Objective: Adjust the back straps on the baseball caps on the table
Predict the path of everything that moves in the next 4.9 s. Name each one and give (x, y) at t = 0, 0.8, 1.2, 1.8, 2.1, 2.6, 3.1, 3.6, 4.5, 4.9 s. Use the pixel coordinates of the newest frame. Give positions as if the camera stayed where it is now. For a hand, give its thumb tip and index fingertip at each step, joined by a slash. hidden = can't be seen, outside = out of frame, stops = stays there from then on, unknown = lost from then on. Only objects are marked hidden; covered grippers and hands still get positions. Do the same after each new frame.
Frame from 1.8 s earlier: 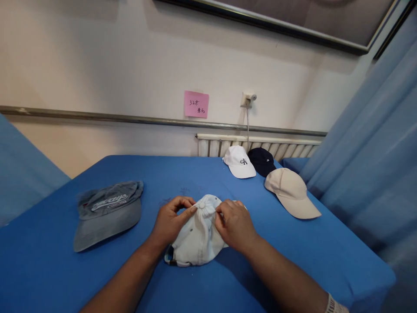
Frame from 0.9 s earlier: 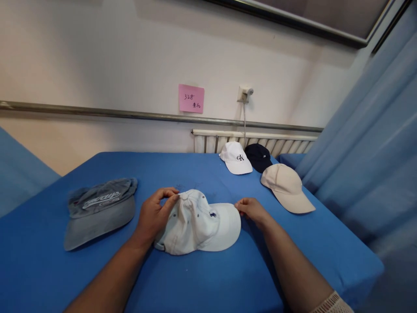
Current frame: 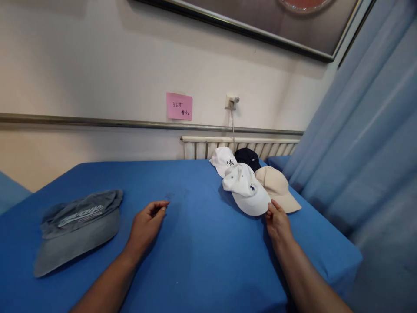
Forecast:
pale blue baseball cap: (246, 189) (249, 190) (251, 194) (251, 197) stops
gray baseball cap with white lettering: (79, 228) (79, 228) (79, 228) (79, 228) (79, 228) (79, 228) (79, 228) (72, 228) (175, 200) (170, 200)
left hand: (167, 207)/(168, 205) (176, 214)/(178, 213) (178, 216)/(180, 216) (181, 220)/(183, 221) (184, 222)/(186, 223) (183, 223)/(186, 224) (181, 223)/(184, 225) (121, 207)/(108, 202) (165, 211)/(169, 209) (157, 214)/(162, 214)
right hand: (266, 203)/(269, 201) (268, 208)/(272, 207) (271, 211)/(275, 211) (273, 216)/(278, 215) (273, 222)/(276, 218) (271, 221)/(275, 217) (203, 213)/(200, 205) (195, 227)/(188, 227) (197, 215)/(197, 207) (207, 208)/(209, 199)

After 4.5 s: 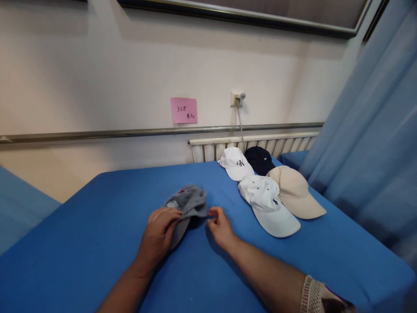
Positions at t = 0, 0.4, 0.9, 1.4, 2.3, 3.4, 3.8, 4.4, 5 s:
gray baseball cap with white lettering: (184, 211) (179, 210) (177, 212) (177, 215) (193, 219) (195, 217) stops
left hand: (177, 220)/(181, 217) (169, 222)/(175, 222) (198, 224)/(197, 212) (182, 229)/(181, 231) (190, 235)/(192, 230) (205, 245)/(209, 239) (197, 232)/(196, 236) (184, 218)/(184, 213) (187, 220)/(187, 221)
right hand: (210, 221)/(209, 213) (219, 213)/(221, 204) (215, 216)/(214, 208) (219, 213)/(219, 204) (214, 217)/(211, 219) (216, 223)/(212, 222) (220, 236)/(213, 230) (218, 239)/(210, 236) (214, 227)/(208, 221)

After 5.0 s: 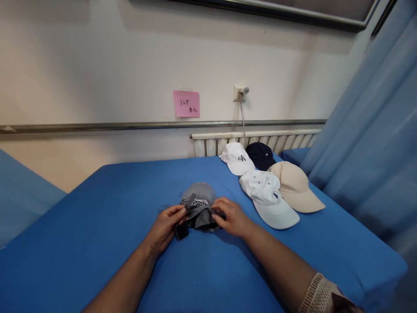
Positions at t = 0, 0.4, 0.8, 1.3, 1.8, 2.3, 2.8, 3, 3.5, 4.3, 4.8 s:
left hand: (189, 210)/(189, 212) (196, 217)/(197, 219) (195, 214)/(192, 224) (198, 218)/(197, 222) (197, 221)/(198, 221) (200, 219)/(199, 225) (202, 222)/(200, 229) (202, 222)/(200, 229) (202, 220)/(202, 222) (201, 218)/(198, 220) (205, 223)/(201, 223)
right hand: (215, 218)/(210, 212) (210, 217)/(207, 210) (211, 216)/(208, 209) (209, 219)/(205, 211) (208, 221)/(205, 215) (207, 224)/(204, 216) (206, 227)/(202, 218) (206, 227)/(201, 219) (207, 225)/(203, 218) (208, 226)/(204, 219) (207, 228)/(203, 221)

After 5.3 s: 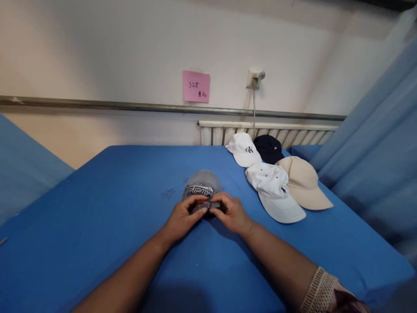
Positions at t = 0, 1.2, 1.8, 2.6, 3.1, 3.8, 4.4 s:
left hand: (207, 209)/(207, 199) (205, 213)/(205, 209) (209, 211)/(206, 212) (203, 205)/(196, 209) (202, 203)/(202, 204) (201, 204)/(199, 203) (204, 207)/(201, 207)
right hand: (212, 210)/(210, 203) (217, 207)/(216, 206) (212, 212)/(212, 202) (207, 215)/(207, 207) stops

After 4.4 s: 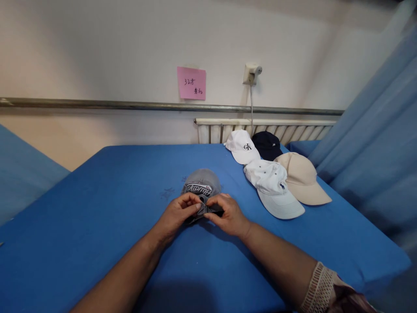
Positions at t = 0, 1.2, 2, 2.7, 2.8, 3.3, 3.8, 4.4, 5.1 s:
left hand: (202, 206)/(200, 206) (205, 211)/(198, 215) (204, 206)/(198, 213) (205, 211)/(201, 217) stops

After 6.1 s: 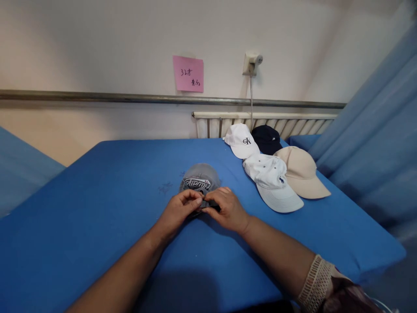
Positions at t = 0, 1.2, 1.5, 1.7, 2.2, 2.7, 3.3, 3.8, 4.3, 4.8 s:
right hand: (203, 210)/(204, 203) (203, 209)/(202, 201) (204, 209)/(201, 200) (214, 197)/(208, 192) (211, 202)/(207, 198) (212, 200)/(209, 199) (215, 196)/(213, 194) (216, 198)/(213, 195) (219, 192)/(217, 189) (205, 210)/(203, 200)

